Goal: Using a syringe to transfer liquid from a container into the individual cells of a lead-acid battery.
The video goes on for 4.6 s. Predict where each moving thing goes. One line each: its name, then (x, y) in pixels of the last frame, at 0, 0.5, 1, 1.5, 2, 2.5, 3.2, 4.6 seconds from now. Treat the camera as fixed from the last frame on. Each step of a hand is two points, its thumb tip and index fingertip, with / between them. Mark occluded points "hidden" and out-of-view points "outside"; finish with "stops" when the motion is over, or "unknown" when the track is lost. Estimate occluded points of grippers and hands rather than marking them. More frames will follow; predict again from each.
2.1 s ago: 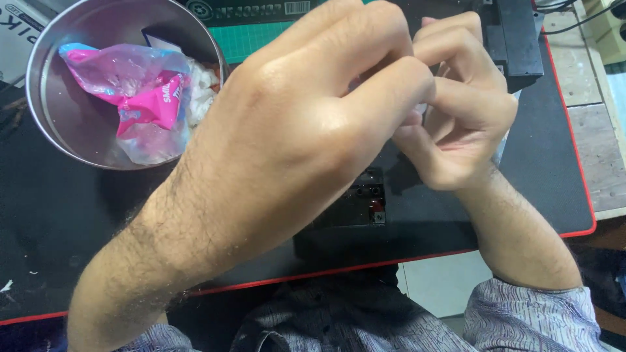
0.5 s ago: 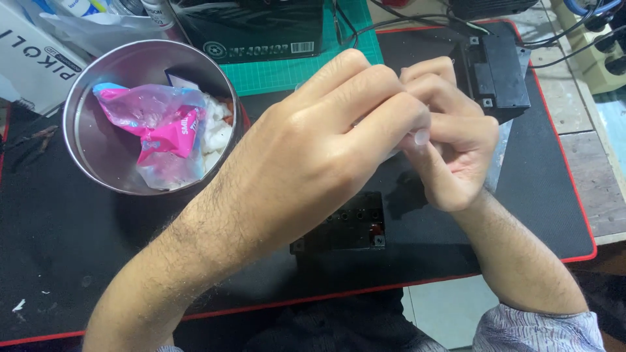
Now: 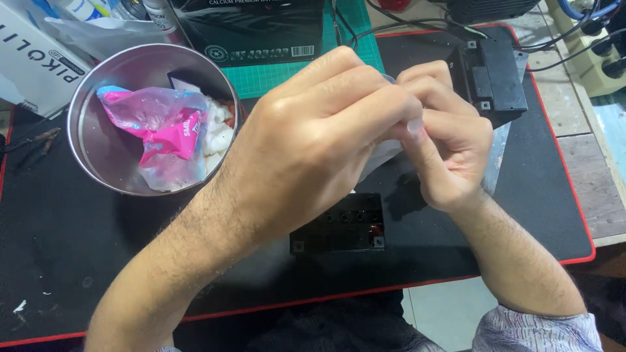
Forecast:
thin clear plastic syringe: (412, 128) (411, 129) (406, 125) (406, 122) (406, 120) (407, 118) (406, 115) (401, 125)
left hand: (412, 112)/(403, 126) (411, 114)/(406, 122) (375, 92)/(397, 114) (374, 95)/(408, 108) (411, 120)/(416, 98) (400, 108)/(412, 99) (394, 96)/(402, 109) (399, 107)/(400, 114)
right hand: (407, 124)/(382, 144) (408, 122)/(380, 137) (398, 127)/(411, 152) (385, 129)/(407, 150) (384, 137)/(385, 132) (386, 134)/(406, 155) (384, 135)/(379, 135) (379, 135)/(381, 139)

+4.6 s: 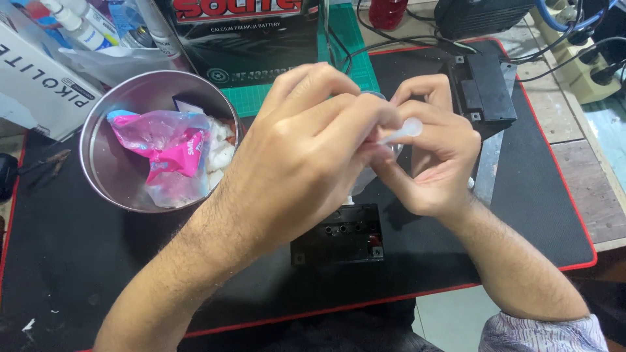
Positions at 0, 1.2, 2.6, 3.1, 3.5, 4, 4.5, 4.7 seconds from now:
thin clear plastic syringe: (389, 139) (430, 77) (452, 59) (485, 59) (489, 98) (411, 195) (347, 217) (343, 216)
left hand: (386, 123)/(385, 129) (356, 148)/(314, 164) (321, 271)/(299, 198) (321, 271)/(308, 211) (321, 266)/(313, 205) (324, 263)/(315, 202) stops
right hand: (370, 149)/(373, 152) (415, 95)/(408, 81) (454, 68)/(438, 61) (484, 68)/(474, 53) (495, 102)/(493, 76) (425, 206)/(440, 214) (338, 219)/(387, 221) (331, 218)/(381, 218)

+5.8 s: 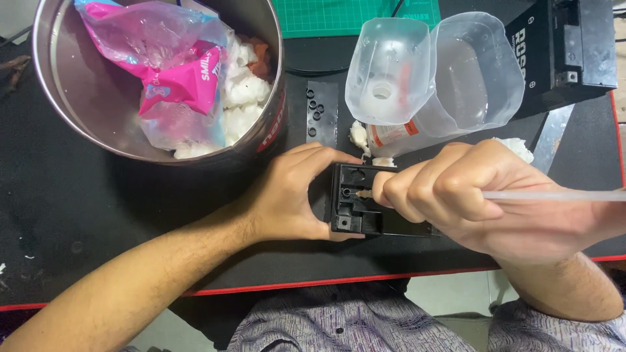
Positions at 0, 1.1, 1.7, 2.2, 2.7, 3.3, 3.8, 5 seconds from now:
thin clear plastic syringe: (486, 196) (484, 190) (506, 185) (498, 188) (493, 177) (499, 171) (494, 169) (515, 186)
left hand: (365, 233)/(357, 165) (363, 232)/(355, 168) (351, 231)/(345, 172) (348, 233)/(343, 172) (346, 231)/(345, 172) (331, 231)/(332, 172) (330, 224)/(336, 168) (336, 234)/(341, 171)

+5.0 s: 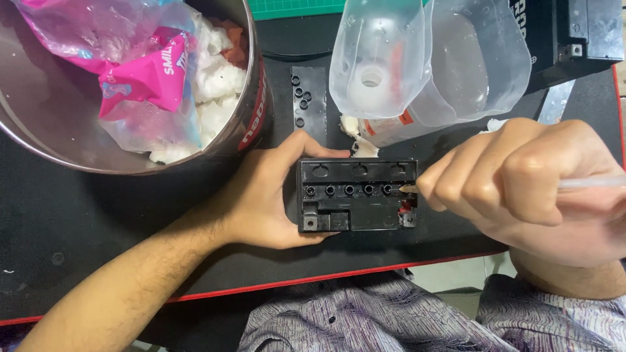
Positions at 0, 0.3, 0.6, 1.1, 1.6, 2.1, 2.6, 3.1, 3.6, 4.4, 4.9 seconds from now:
thin clear plastic syringe: (528, 184) (522, 188) (524, 186) (552, 186) (561, 177) (549, 184) (515, 183) (565, 188) outside (624, 93) (622, 78)
left hand: (331, 231)/(333, 164) (333, 228)/(336, 162) (334, 226)/(338, 160) (334, 232)/(336, 165) (331, 230)/(329, 165) (333, 232)/(330, 166) (331, 231)/(330, 167) (338, 233)/(338, 163) (354, 262)/(346, 166) unknown

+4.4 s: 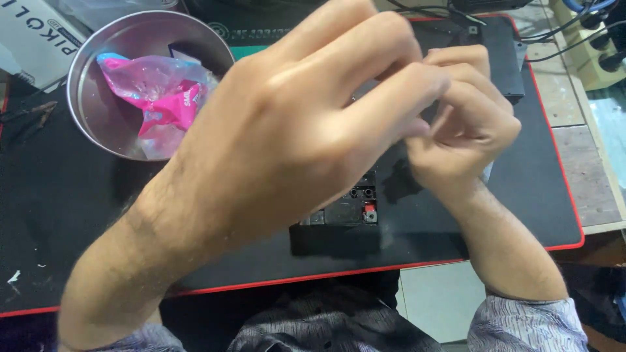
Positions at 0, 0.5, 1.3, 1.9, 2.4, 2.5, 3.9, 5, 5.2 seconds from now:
thin clear plastic syringe: (438, 101) (415, 90) (425, 90) (426, 92) (427, 93) (430, 94) (415, 84) (422, 80) (423, 80)
left hand: (399, 97)/(396, 99) (398, 74)/(401, 77) (402, 66)/(410, 86) (398, 70)/(417, 83) (418, 80)/(414, 85) (418, 76)/(420, 87) (422, 82)/(410, 72) (386, 60)/(404, 75) (422, 76)/(407, 71)
right hand: (405, 105)/(411, 94) (391, 94)/(448, 71) (396, 88)/(440, 78) (399, 82)/(414, 108) (395, 87)/(413, 113) (397, 89)/(413, 114) (394, 93)/(402, 95) (389, 91)/(399, 106) (391, 90)/(395, 102)

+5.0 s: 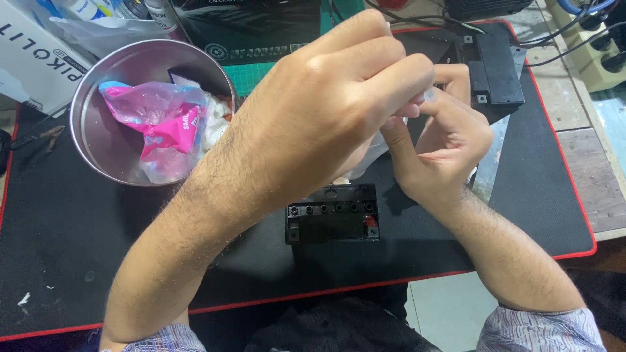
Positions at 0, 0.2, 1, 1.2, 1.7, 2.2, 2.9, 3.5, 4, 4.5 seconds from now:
thin clear plastic syringe: (413, 103) (414, 102) (400, 103) (414, 104) (419, 101) (411, 98) (414, 95) (409, 96) (416, 100) (414, 104)
left hand: (376, 85)/(393, 101) (412, 99)/(396, 97) (410, 110)/(399, 98) (391, 82)/(397, 103) (399, 95)/(409, 102) (408, 105)/(402, 93) (383, 72)/(402, 86) (403, 92)/(383, 91) (400, 96)/(385, 90) (385, 77)/(389, 96)
right hand: (382, 113)/(393, 125) (384, 111)/(389, 122) (387, 115)/(392, 112) (385, 112)/(391, 117) (385, 114)/(393, 112) (385, 113)/(392, 113) (402, 103)/(395, 106) (391, 105)/(401, 104) (395, 109)/(397, 105) (389, 106)/(400, 106)

